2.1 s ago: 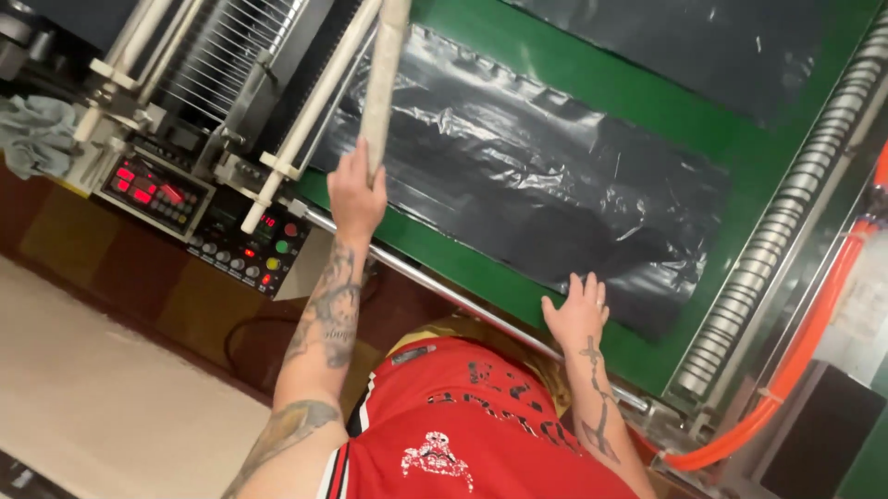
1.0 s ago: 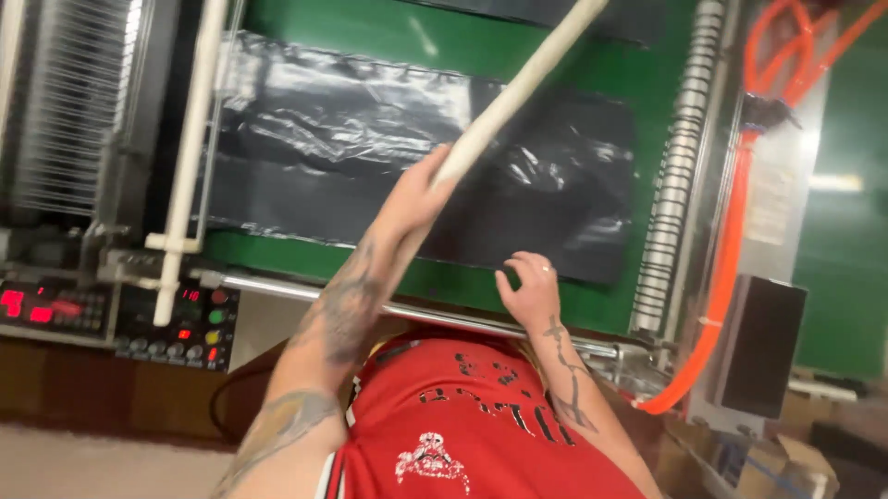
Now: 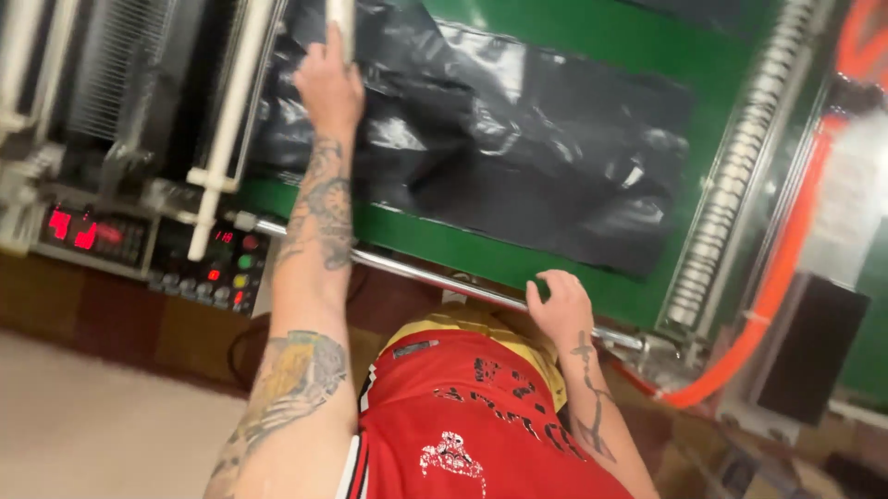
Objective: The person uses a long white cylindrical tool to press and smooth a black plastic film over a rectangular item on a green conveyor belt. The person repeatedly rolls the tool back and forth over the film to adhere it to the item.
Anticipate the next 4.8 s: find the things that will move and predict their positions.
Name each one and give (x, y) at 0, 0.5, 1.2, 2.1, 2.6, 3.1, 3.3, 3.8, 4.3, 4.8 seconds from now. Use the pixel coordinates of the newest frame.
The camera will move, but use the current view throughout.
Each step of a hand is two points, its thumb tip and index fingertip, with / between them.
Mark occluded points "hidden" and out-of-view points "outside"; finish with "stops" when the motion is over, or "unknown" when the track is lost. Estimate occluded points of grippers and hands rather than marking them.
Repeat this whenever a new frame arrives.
long white rod: (340, 25) (593, 135) (320, 119) (640, 111) (428, 154) (290, 103) (305, 72) (599, 132) (403, 130) (292, 127)
left hand: (359, 68)/(337, 24) (620, 95)/(616, 71) (342, 195)/(311, 166) (640, 112)/(646, 91) (394, 245)/(387, 208) (316, 141)/(282, 112) (321, 85)/(303, 76) (627, 95)/(626, 68) (385, 206)/(377, 169) (328, 192)/(296, 174)
right hand: (530, 285)/(537, 276) (535, 287)/(540, 290) (521, 265)/(549, 233) (545, 292)/(551, 288) (538, 283)/(550, 271) (524, 286)/(545, 265) (532, 281)/(543, 268) (544, 278)/(548, 279) (540, 272)/(545, 270) (552, 272)/(549, 270)

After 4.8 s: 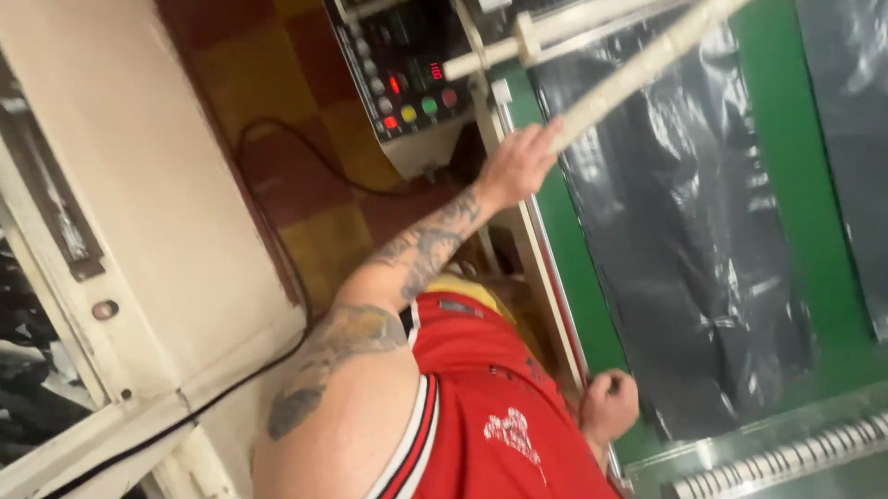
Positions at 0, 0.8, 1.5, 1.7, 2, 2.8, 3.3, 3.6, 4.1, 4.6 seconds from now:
long white rod: (610, 94) (636, 106) (624, 110) (624, 115) (617, 109) (825, 306) (704, 273) (663, 247) (661, 168) (704, 32)
left hand: (559, 159)/(564, 124) (558, 173)/(569, 137) (556, 172)/(564, 137) (556, 170)/(565, 136) (561, 157)/(573, 114) (769, 304)/(780, 293) (620, 294)/(640, 261) (588, 283)/(605, 249) (574, 215)/(591, 178) (629, 88)/(665, 36)
right hand: (607, 380)/(607, 378) (609, 390)/(604, 386) (607, 388)/(602, 385) (607, 387)/(602, 385) (605, 378)/(612, 376) (624, 388)/(619, 394) (604, 383)/(605, 390) (597, 377)/(602, 379) (596, 373)/(602, 375) (595, 345)/(623, 345)

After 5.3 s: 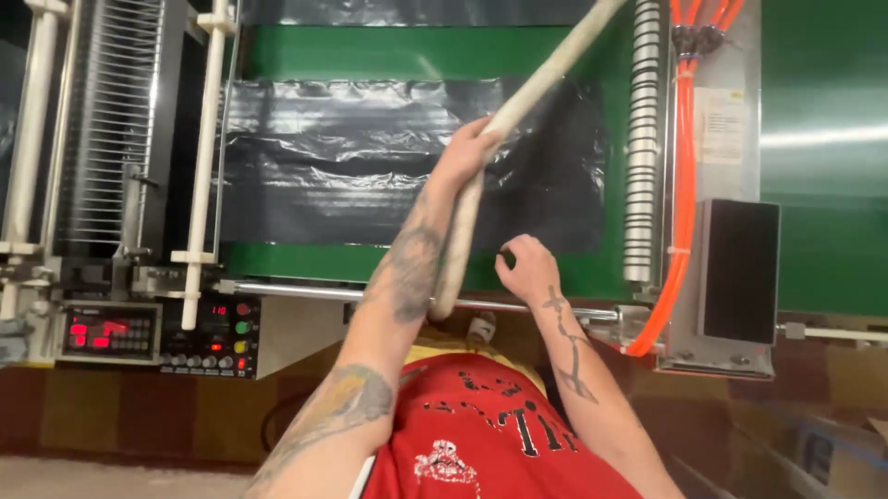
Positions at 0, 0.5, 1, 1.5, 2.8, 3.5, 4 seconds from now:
long white rod: (502, 125) (299, 178) (226, 133) (522, 130) (273, 76) (428, 157) (261, 193)
left hand: (499, 131)/(494, 115) (315, 252)/(287, 231) (258, 184)/(222, 161) (529, 123)/(520, 110) (297, 114)/(262, 89) (428, 172)/(427, 146) (298, 239)/(261, 225)

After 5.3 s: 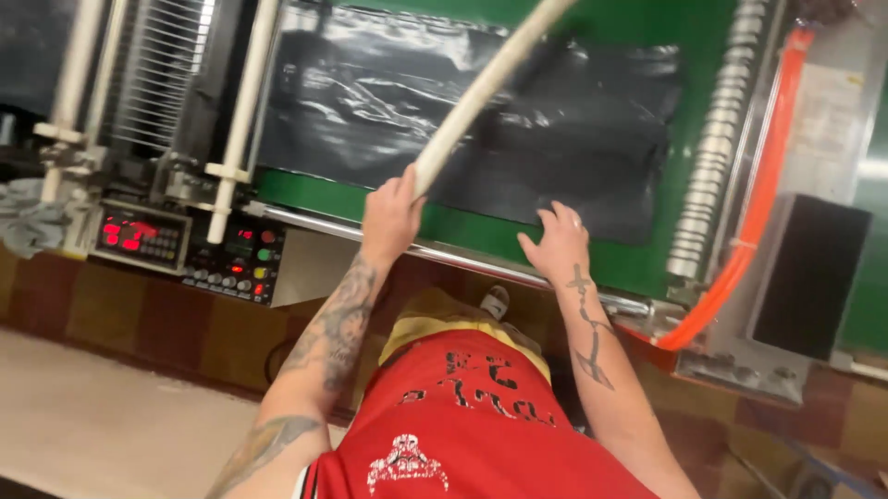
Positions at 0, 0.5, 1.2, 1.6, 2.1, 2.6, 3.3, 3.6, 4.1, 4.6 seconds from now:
long white rod: (462, 118) (289, 84) (568, 105) (483, 108) (278, 110) (363, 25) (474, 120) (317, 115) (277, 41) (575, 102)
left hand: (424, 197)/(415, 165) (312, 133)/(281, 108) (581, 63)/(571, 39) (447, 167)/(440, 135) (304, 155)/(271, 133) (382, 57)/(357, 29) (444, 179)/(438, 144) (334, 179)/(308, 156) (301, 94)/(271, 65) (580, 69)/(578, 67)
right hand: (523, 235)/(540, 213) (521, 239)/(536, 214) (530, 243)/(534, 245) (526, 229)/(532, 222) (522, 244)/(534, 221) (527, 241)/(538, 223) (527, 233)/(538, 212) (523, 239)/(535, 215) (529, 234)/(536, 222) (540, 235)/(546, 242)

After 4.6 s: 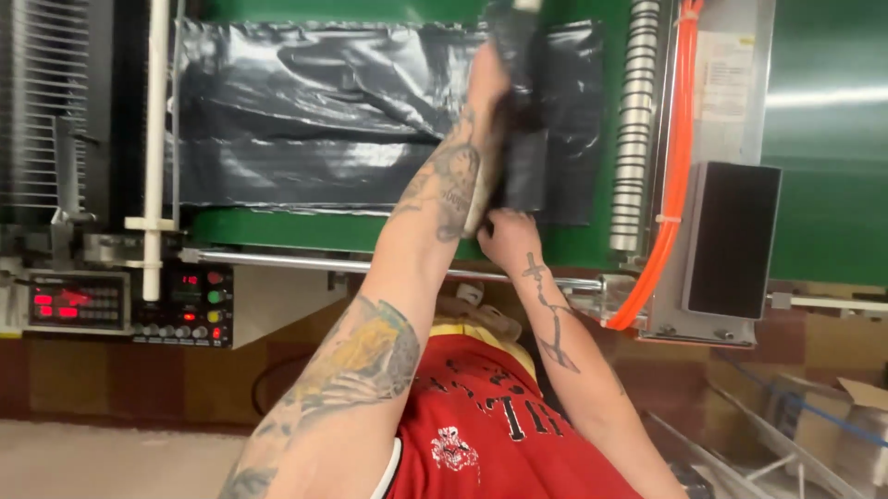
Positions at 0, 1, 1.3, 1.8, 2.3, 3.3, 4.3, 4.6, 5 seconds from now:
long white rod: (502, 90) (181, 102) (206, 30) (500, 79) (290, 136) (462, 74) (183, 147) (187, 149) (199, 140)
left hand: (501, 56)/(499, 55) (224, 179)/(175, 141) (250, 89)/(209, 62) (512, 56)/(514, 57) (298, 215)/(273, 194) (471, 77)/(461, 70) (233, 207)/(186, 198) (234, 206)/(188, 195) (239, 206)/(197, 190)
right hand: (487, 231)/(494, 237) (472, 240)/(483, 214) (475, 235)/(484, 215) (483, 243)/(478, 255) (474, 234)/(480, 211) (468, 240)/(473, 243) (465, 229)/(472, 220) (467, 228)/(473, 220) (471, 224)/(474, 215)

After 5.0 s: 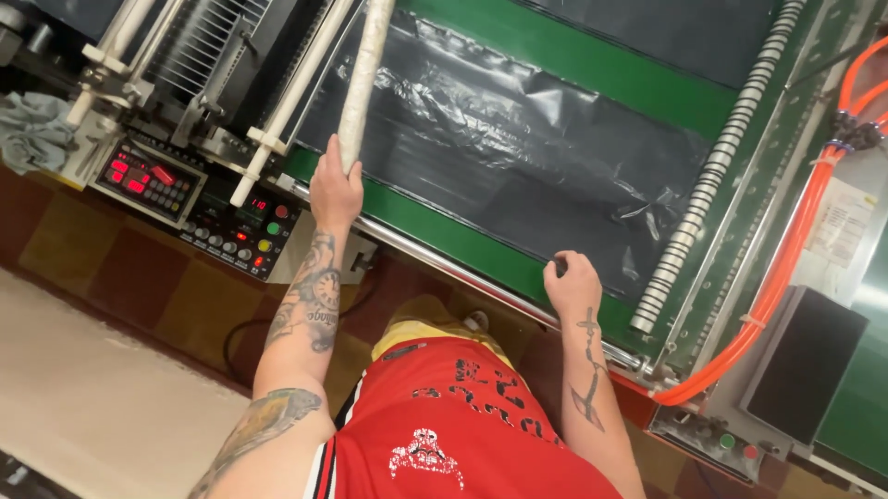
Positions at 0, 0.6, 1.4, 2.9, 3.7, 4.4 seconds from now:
long white rod: (358, 97) (345, 115) (352, 123) (520, 103) (356, 123) (541, 101)
left hand: (360, 165)/(334, 137) (351, 177)/(325, 153) (356, 174)/(332, 149) (469, 145)/(481, 111) (362, 172)/(337, 146) (555, 93)/(548, 67)
right hand: (552, 266)/(556, 259) (565, 267)/(555, 267) (562, 266)/(559, 260) (510, 274)/(533, 262) (518, 263)/(535, 242) (527, 261)/(534, 256)

